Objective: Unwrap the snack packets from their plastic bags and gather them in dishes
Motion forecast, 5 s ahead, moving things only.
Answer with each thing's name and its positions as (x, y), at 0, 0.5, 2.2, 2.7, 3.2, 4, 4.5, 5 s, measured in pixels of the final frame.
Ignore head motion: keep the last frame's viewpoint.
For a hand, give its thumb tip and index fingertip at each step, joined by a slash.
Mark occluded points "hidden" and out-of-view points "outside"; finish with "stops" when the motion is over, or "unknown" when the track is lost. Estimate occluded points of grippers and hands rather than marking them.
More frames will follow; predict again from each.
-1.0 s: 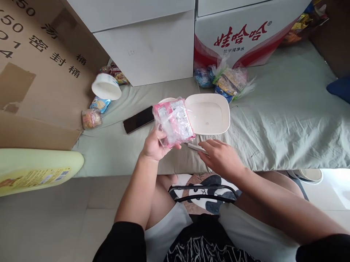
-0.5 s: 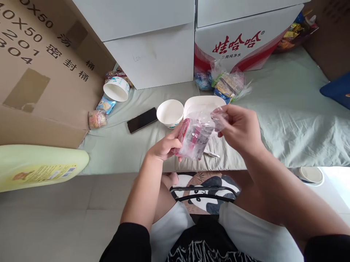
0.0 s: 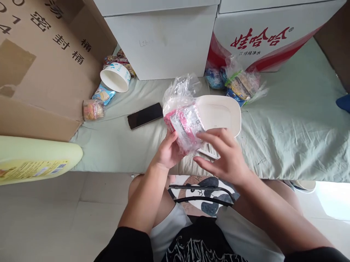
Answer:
pink wafer packets: (185, 129) (180, 122) (230, 118) (212, 110) (210, 115) (216, 126) stops
clear plastic wrap: (183, 113) (180, 124) (134, 79) (114, 87) (113, 93) (132, 90) (209, 120) (221, 121)
left hand: (178, 129)/(185, 116) (169, 120)/(174, 110) (95, 62)/(119, 47) (69, 81)/(84, 67) (62, 87)/(89, 77) (97, 80)/(102, 65) (151, 92)/(169, 102) (186, 110)/(181, 98)
right hand: (200, 148)/(200, 139) (212, 151)/(205, 151) (250, 110)/(209, 110) (207, 123)/(213, 96) (215, 121)/(211, 100) (228, 108)/(210, 105) (250, 96)/(254, 96) (252, 120)/(267, 122)

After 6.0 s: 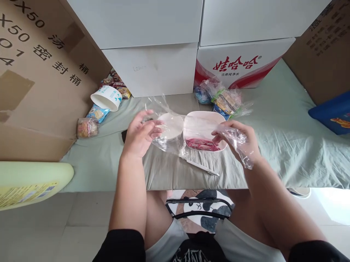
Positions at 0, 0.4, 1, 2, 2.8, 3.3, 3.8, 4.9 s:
clear plastic wrap: (191, 135) (191, 133) (194, 139) (208, 195) (218, 163) (206, 144) (209, 147) (218, 145)
left hand: (156, 121)/(152, 117) (144, 129)/(139, 134) (157, 122)/(159, 133) (179, 156)/(186, 140) (196, 141)/(198, 144) (197, 145)/(191, 126) (196, 137)/(196, 137) (222, 155)/(219, 141)
right hand: (218, 131)/(219, 130) (242, 129)/(236, 130) (237, 126)/(232, 141) (200, 183)/(193, 165) (230, 143)/(230, 149) (225, 143)/(231, 124) (225, 141)/(223, 144) (222, 153)/(223, 155)

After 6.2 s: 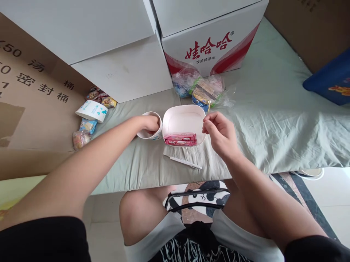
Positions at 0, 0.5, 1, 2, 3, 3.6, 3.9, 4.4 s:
white utility knife: (183, 162) (183, 162) (183, 162) (183, 162) hidden (179, 166) (181, 167) (169, 174)
blue and yellow snack packets: (202, 98) (202, 96) (215, 90) (158, 146) (170, 172) (153, 162) (153, 157) (158, 154)
clear plastic wrap: (203, 96) (203, 94) (213, 89) (161, 153) (172, 175) (152, 165) (152, 158) (159, 156)
right hand: (206, 121)/(204, 124) (204, 111)/(201, 101) (218, 98)/(221, 92) (172, 163)/(169, 152) (174, 180)/(179, 169) (187, 168)/(186, 163) (192, 167)/(192, 166) (181, 176)/(186, 185)

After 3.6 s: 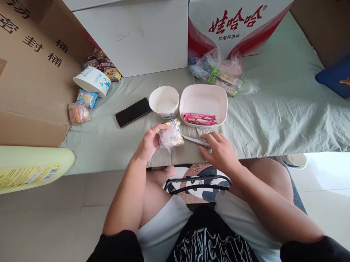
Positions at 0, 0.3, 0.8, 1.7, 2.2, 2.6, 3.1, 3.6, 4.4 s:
white utility knife: (197, 141) (197, 143) (193, 143) (204, 140) (222, 140) stops
blue and yellow snack packets: (172, 135) (167, 132) (171, 130) (168, 127) (191, 148) (191, 144) (197, 143) (197, 143) (197, 140)
clear plastic wrap: (170, 137) (166, 133) (172, 132) (167, 129) (187, 148) (190, 144) (186, 145) (187, 149) (190, 150)
left hand: (156, 129)/(170, 131) (170, 140)/(166, 126) (177, 141)/(167, 120) (170, 131)/(157, 122) (174, 139)/(185, 141) (177, 143)/(165, 129) (176, 147)/(174, 137) (172, 141)/(174, 141) (193, 150)/(191, 137)
right hand: (201, 146)/(200, 142) (206, 145)/(205, 145) (201, 149)/(203, 160) (212, 142)/(209, 140) (203, 157)/(197, 144) (215, 143)/(212, 143) (217, 146)/(214, 132) (216, 151)/(213, 156) (206, 150)/(197, 141)

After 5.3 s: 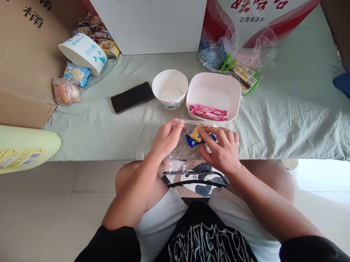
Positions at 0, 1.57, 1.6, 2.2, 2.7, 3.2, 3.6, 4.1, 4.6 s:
blue and yellow snack packets: (198, 135) (204, 134) (204, 134) (226, 111) (243, 94) (229, 101) (227, 103) (229, 103) (226, 106)
clear plastic wrap: (186, 146) (192, 144) (192, 144) (198, 138) (195, 138) (187, 137) (187, 136) (162, 141) (165, 136)
left hand: (184, 120)/(183, 131) (186, 115)/(194, 130) (185, 115)/(193, 130) (179, 114)/(184, 127) (177, 112)/(184, 126) (177, 113)/(183, 127) (177, 112)/(183, 126) (153, 111)/(163, 137) (154, 108)/(161, 137)

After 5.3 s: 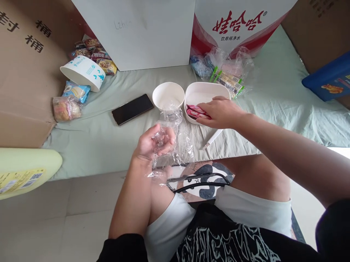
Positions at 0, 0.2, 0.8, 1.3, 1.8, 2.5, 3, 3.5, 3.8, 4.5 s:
clear plastic wrap: (172, 142) (170, 143) (174, 158) (191, 150) (191, 152) (199, 156) (200, 154) (210, 138) (208, 134) (243, 194)
left hand: (162, 119)/(167, 143) (161, 120)/(166, 143) (170, 137)/(176, 161) (164, 122)/(166, 131) (173, 126)/(174, 134) (170, 125)/(170, 129) (170, 134)/(156, 118) (171, 138)/(162, 130) (168, 135)/(167, 135) (182, 136)/(176, 143)
right hand: (196, 117)/(198, 111) (195, 119)/(201, 115) (188, 148)/(188, 122) (241, 172)/(239, 170) (229, 141)/(231, 134) (248, 140)/(248, 144) (243, 154)/(250, 139) (247, 148)/(245, 142) (249, 148)/(247, 145) unknown

